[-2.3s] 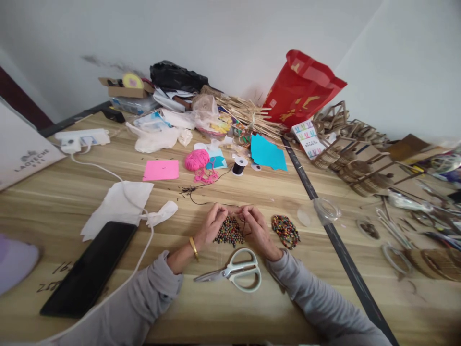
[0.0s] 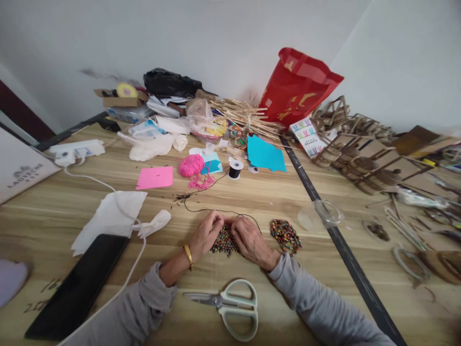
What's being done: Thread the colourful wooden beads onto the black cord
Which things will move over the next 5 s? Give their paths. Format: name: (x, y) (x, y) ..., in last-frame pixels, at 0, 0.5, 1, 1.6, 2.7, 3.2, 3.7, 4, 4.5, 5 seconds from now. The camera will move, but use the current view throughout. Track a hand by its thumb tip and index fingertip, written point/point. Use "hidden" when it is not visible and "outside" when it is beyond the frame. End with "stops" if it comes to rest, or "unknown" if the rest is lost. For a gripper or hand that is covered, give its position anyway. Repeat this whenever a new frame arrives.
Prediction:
left hand: (224, 219)/(225, 224) (223, 219)/(225, 223) (230, 231)/(227, 230) (233, 240)/(231, 237) stops
right hand: (234, 232)/(228, 232) (239, 228)/(235, 230) (240, 235)/(235, 233) (240, 241)/(237, 243) stops

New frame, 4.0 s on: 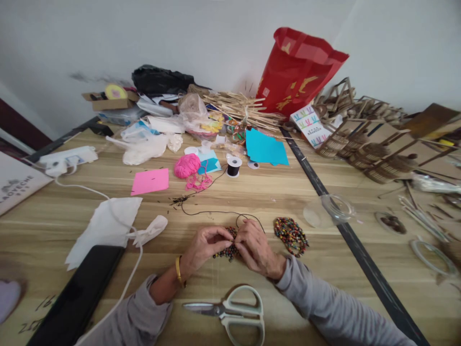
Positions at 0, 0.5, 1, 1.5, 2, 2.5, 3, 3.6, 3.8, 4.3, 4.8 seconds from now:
right hand: (238, 245)/(235, 247) (239, 244)/(236, 246) (238, 245)/(235, 247) (238, 246)/(234, 248) (238, 246)/(234, 247) (235, 250)/(233, 249) (234, 251)/(233, 249) (237, 258)/(236, 256) (247, 263)/(245, 262) (234, 255)/(233, 252) (236, 248)/(233, 248)

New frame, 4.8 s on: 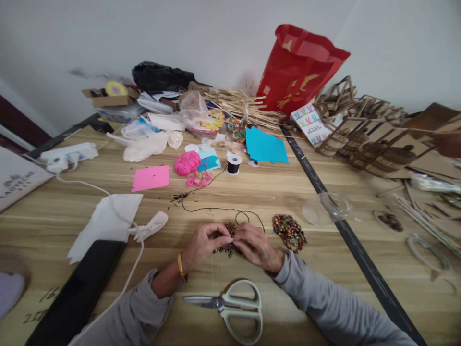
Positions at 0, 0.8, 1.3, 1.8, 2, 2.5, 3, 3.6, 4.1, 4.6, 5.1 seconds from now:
left hand: (233, 239)/(228, 241) (232, 255)/(232, 257) (233, 246)/(234, 249) (230, 237)/(229, 234) (231, 238)/(229, 236) (231, 240)/(229, 236) (232, 241)/(230, 237) (232, 240)/(229, 237) (232, 241)/(229, 238) (232, 241)/(231, 238) (233, 243)/(228, 241)

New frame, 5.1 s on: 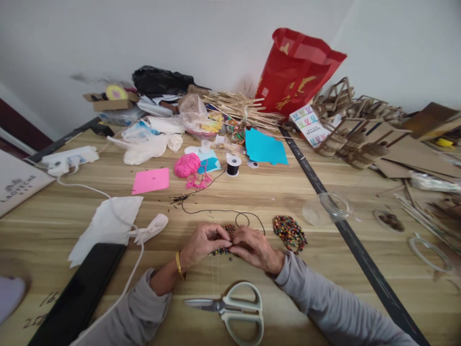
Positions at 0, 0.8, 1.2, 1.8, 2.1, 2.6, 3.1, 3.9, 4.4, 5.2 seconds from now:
small wooden bead: (231, 244) (232, 242) (233, 242) (260, 253) (260, 253) (260, 253) hidden hidden hidden hidden
small wooden bead: hidden hidden hidden hidden hidden hidden hidden hidden (219, 239) (229, 237)
left hand: (233, 245)/(229, 243) (233, 246)/(230, 247) (232, 242)/(230, 244) (235, 265)/(236, 264) (234, 257)/(234, 261) (229, 251)/(229, 252) (209, 250)/(210, 254) (208, 250)/(210, 254) (218, 240)/(217, 241) (228, 241)/(227, 237)
right hand: (231, 252)/(233, 248) (233, 258)/(234, 248) (233, 245)/(233, 244) (259, 229)/(257, 231) (259, 229)/(256, 231) (248, 236)/(246, 237) (246, 248)/(242, 247) (245, 247)/(242, 246) (244, 249)/(241, 244) (235, 243)/(236, 246)

